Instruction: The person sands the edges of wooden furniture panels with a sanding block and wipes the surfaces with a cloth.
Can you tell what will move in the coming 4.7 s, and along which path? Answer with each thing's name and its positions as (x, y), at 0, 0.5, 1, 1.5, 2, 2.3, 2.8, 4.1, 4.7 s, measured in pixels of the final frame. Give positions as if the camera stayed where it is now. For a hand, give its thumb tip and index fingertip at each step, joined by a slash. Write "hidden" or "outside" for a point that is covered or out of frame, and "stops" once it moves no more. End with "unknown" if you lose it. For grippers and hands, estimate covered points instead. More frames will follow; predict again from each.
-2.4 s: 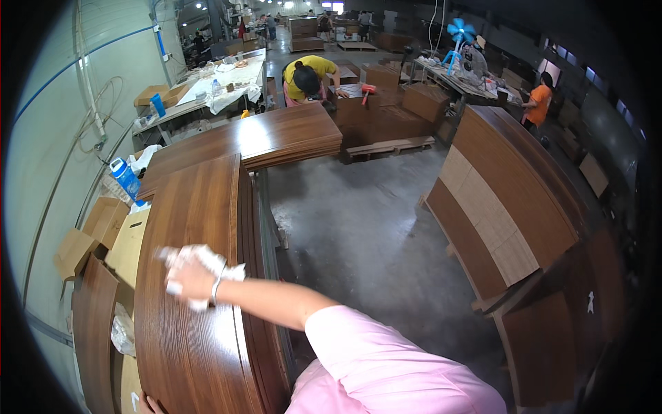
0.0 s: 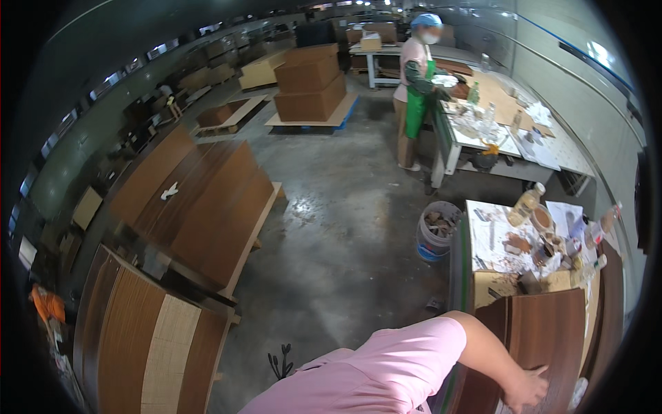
glossy dark wood panel: (546, 362) (546, 362) (546, 362) outside outside outside outside hidden hidden
left hand: (520, 412)/(536, 399) (518, 408)/(536, 391) (520, 389)/(532, 379) (463, 397)/(464, 391) outside outside outside unknown

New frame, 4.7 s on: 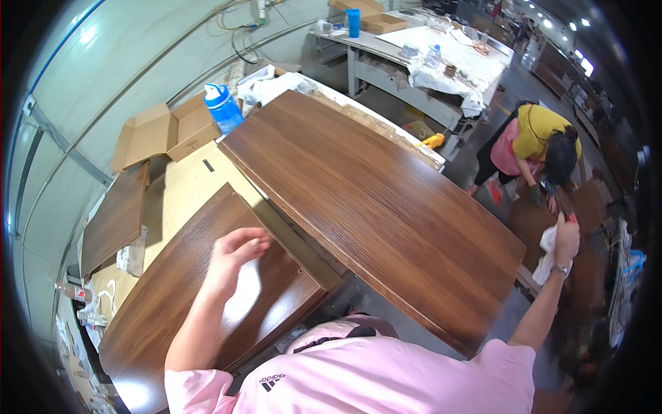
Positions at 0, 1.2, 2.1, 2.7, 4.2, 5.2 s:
white wiping cloth: (546, 252) (172, 328) (173, 318) (176, 327) (181, 334) (175, 356)
glossy dark wood panel: (197, 295) (204, 298) (210, 297) (195, 311) (129, 378) (129, 378)
left hand: (257, 241)/(264, 234) (163, 333)/(154, 313) (160, 320)/(153, 305) (167, 331)/(160, 311) (179, 337)/(166, 318) (144, 387)/(129, 379)
right hand: (559, 213)/(562, 228) (264, 243)/(290, 234) (262, 235)/(283, 233) (269, 235)/(292, 234) (220, 297)/(204, 272) (181, 350)/(159, 338)

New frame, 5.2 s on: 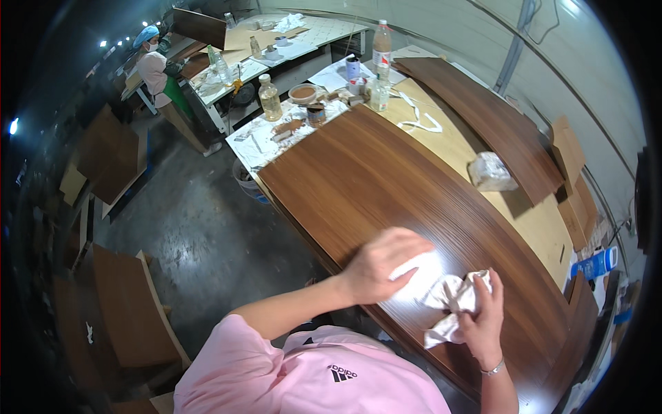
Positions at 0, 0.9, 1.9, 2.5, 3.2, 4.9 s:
white wiping cloth: (453, 300) (442, 241) (440, 224) (424, 225) (429, 223) hidden
gray-brown sanding block: hidden (339, 153) (273, 154) (281, 174) (353, 137) (370, 135)
left hand: (414, 267)/(430, 245) (329, 164)/(330, 151) (264, 152)/(276, 153) (263, 186)/(284, 167) (345, 138)/(361, 122) (361, 149)/(374, 130)
right hand: (468, 314)/(477, 281) (443, 245)/(451, 221) (434, 227)/(451, 203) (420, 216)/(441, 211) (423, 224)/(441, 218) unknown

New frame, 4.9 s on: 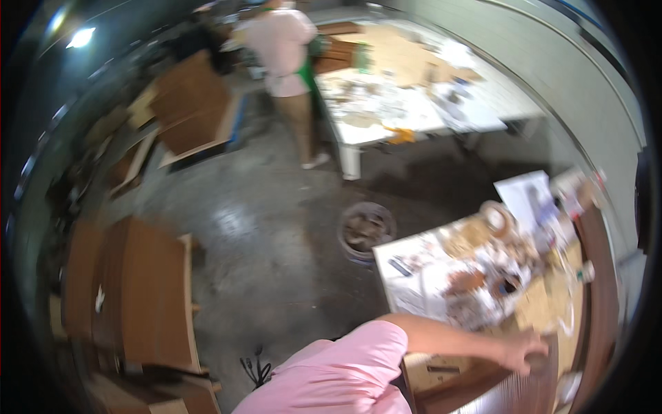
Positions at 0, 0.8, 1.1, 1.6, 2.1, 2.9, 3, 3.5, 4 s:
gray-brown sanding block: (535, 357) (545, 330) (413, 401) (482, 413) (561, 394) (552, 336) (558, 372) outside hidden
left hand: (520, 370)/(540, 349) (532, 340)/(551, 317) (395, 400)/(437, 395) (455, 406)/(494, 409) outside outside outside outside outside

